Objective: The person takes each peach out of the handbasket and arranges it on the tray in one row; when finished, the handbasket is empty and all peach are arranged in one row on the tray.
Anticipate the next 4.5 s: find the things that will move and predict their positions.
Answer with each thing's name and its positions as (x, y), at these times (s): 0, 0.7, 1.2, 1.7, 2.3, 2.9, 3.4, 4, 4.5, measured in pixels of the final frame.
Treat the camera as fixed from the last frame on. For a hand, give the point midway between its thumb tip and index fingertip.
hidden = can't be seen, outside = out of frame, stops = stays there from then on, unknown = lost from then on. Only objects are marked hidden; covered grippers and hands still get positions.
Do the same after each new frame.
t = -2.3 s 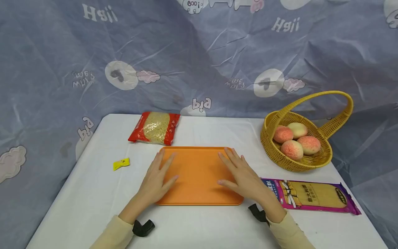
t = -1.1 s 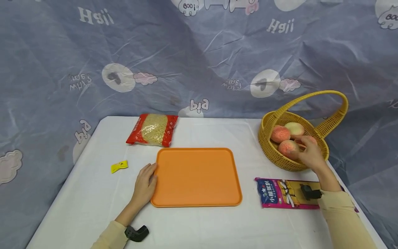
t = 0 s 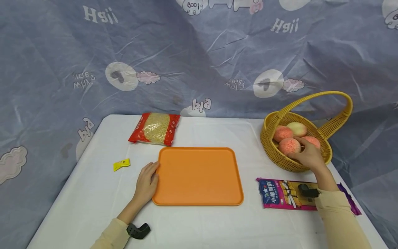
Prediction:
pink peach: (289, 147) (289, 145) (238, 153) (189, 161) (168, 164) stops
right hand: (295, 145) (295, 142) (244, 151) (193, 159) (172, 163) (172, 164) (196, 166) (292, 133) (294, 124)

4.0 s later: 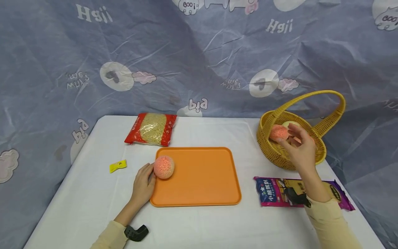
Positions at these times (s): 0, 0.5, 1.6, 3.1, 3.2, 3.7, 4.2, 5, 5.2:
pink peach: (279, 133) (279, 133) (278, 132) (210, 155) (203, 158) (189, 165) (186, 166) stops
right hand: (288, 131) (289, 123) (285, 131) (217, 155) (210, 158) (196, 165) (193, 167) stops

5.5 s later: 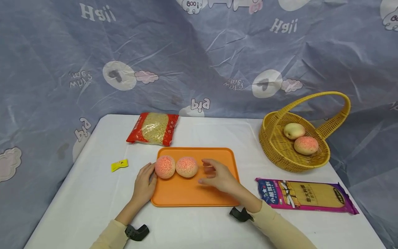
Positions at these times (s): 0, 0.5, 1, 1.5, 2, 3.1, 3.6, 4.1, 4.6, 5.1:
pink peach: (306, 145) (306, 145) (306, 145) (306, 145) (305, 145) (300, 144) (302, 138) (255, 148) (220, 161) (211, 167)
right hand: (205, 170) (268, 150) (317, 137) (316, 137) (314, 139) (310, 141) (311, 136) (263, 147) (226, 159) (216, 164)

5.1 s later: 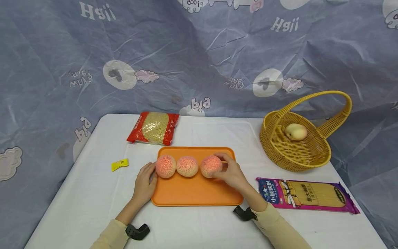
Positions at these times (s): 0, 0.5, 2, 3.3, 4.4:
right hand: (216, 164) (214, 165) (310, 128) (307, 121) (306, 127)

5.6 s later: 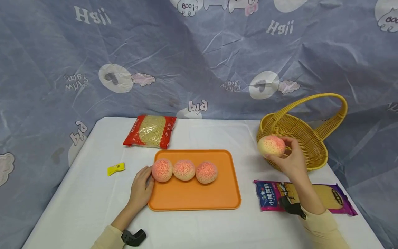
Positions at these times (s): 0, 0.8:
pale yellow and pink peach: (271, 146) (230, 169)
right hand: (279, 146) (235, 168)

